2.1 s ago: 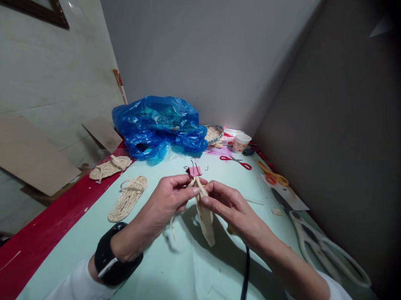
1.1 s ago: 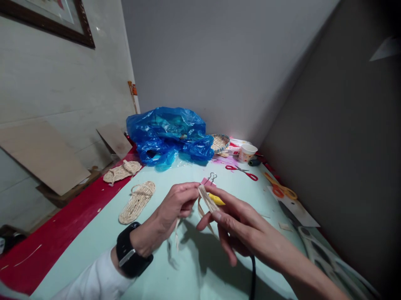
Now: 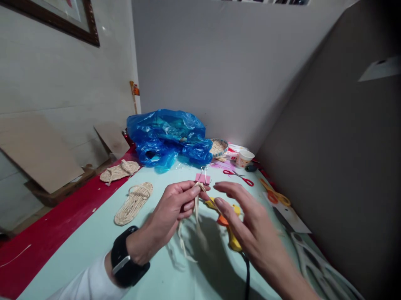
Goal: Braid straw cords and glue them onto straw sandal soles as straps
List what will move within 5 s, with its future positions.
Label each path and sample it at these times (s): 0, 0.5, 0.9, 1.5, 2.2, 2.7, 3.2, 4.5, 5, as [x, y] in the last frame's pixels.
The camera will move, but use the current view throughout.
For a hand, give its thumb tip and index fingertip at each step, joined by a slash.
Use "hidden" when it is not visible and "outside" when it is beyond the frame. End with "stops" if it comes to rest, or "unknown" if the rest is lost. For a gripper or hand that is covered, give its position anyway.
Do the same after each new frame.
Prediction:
straw cords in a pink binder clip: [200, 188] [211, 196] [209, 200] [215, 196] [208, 206] [207, 204] [204, 202] [211, 204] [217, 198]
left hand: [203, 185]/[210, 188] [215, 197]/[220, 196] [208, 201]/[207, 195] [212, 212]/[212, 222] [211, 196]/[211, 204] [209, 196]/[208, 208] [209, 196]/[209, 201] [211, 193]/[211, 194] [209, 204]/[212, 214]
right hand: [221, 200]/[214, 191] [213, 193]/[209, 203] [210, 195]/[208, 205] [218, 192]/[210, 190] [208, 201]/[205, 200] [206, 203]/[208, 212] [208, 211]/[206, 214] [212, 206]/[210, 204] [220, 202]/[220, 192]

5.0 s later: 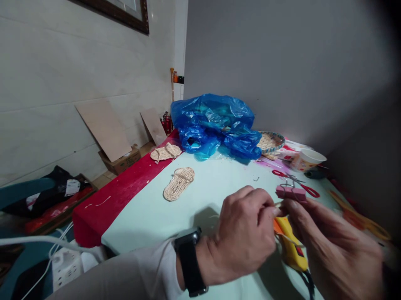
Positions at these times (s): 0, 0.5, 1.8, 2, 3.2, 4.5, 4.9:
straw cords in a pink binder clip: [284, 202] [293, 198] [258, 197] [256, 195] [269, 205] [268, 209] [262, 204]
left hand: [274, 206]/[277, 219] [293, 231]/[291, 237] [267, 192]/[262, 202] [265, 188]/[260, 199] [267, 204]/[267, 197] [273, 206]/[276, 200] [274, 197]/[270, 209]
right hand: [286, 207]/[283, 195] [285, 194]/[279, 190] [259, 226]/[250, 230] [263, 220]/[259, 228] [271, 198]/[264, 214] [269, 210]/[255, 203] [270, 209]/[273, 196]

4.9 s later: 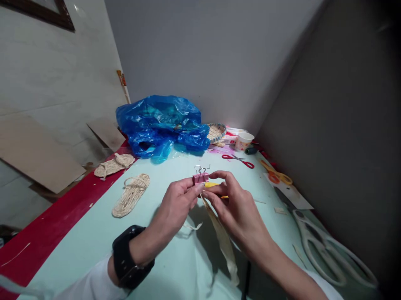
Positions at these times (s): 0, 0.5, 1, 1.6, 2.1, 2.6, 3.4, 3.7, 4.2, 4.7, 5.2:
straw cords in a pink binder clip: [201, 190] [194, 186] [206, 196] [207, 186] [206, 186] [216, 179] [202, 186] [200, 191] [196, 185] [209, 192] [206, 188]
left hand: [207, 182]/[209, 192] [200, 179]/[201, 186] [214, 194]/[215, 205] [206, 189]/[209, 199] [199, 189]/[205, 184] [208, 208]/[214, 211] [205, 187]/[211, 189] [201, 188]/[209, 186] [200, 183]/[200, 190] [213, 192]/[209, 205] [209, 190]/[206, 199]
right hand: [207, 192]/[208, 180] [196, 209]/[193, 214] [208, 180]/[206, 176] [202, 190]/[200, 196] [200, 188]/[205, 201] [210, 183]/[210, 181] [200, 194]/[202, 190] [204, 194]/[209, 185] [194, 218]/[185, 215] [210, 181]/[214, 181] [209, 183]/[210, 182]

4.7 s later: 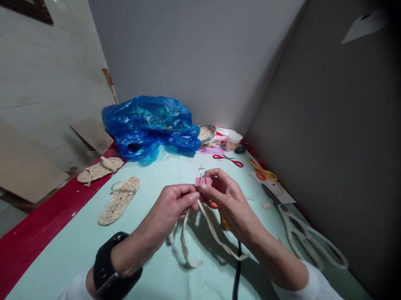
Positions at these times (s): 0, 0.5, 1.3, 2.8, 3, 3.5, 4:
straw cords in a pink binder clip: [199, 193] [196, 190] [171, 181] hidden [196, 177] [199, 175] [201, 176]
yellow hot glue gun: [222, 215] [222, 215] [222, 215] [250, 180] [244, 192] stops
left hand: [202, 193]/[200, 206] [199, 192]/[196, 201] [175, 176]/[171, 176] unknown
right hand: [200, 183]/[204, 182] [199, 184]/[200, 183] [232, 195]/[234, 196] [223, 181]/[220, 179] [202, 169]/[204, 164] [202, 165]/[205, 160] [205, 164]/[206, 165]

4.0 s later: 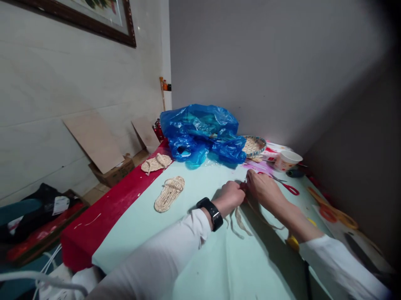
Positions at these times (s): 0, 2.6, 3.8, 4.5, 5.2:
left hand: [250, 191]/[246, 190] [258, 225]/[252, 214] [248, 196]/[243, 190] [251, 197]/[246, 193] unknown

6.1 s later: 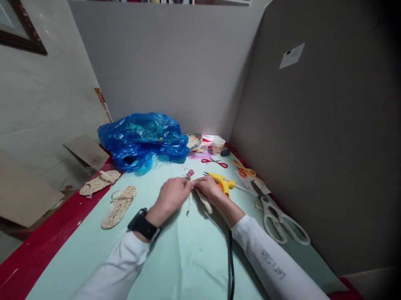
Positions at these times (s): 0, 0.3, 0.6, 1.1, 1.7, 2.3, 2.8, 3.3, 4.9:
left hand: [194, 189]/[190, 189] [195, 181]/[193, 181] [195, 183]/[194, 183] [194, 181]/[192, 179] [194, 182]/[193, 182] [194, 185]/[192, 183] [194, 190]/[190, 189] unknown
right hand: [187, 182]/[188, 182] [188, 182]/[188, 181] [187, 185]/[188, 183] [193, 188]/[196, 188] [189, 187]/[190, 189] [187, 184]/[189, 181] [188, 183]/[190, 181] [188, 182]/[189, 181] [191, 195]/[188, 194]

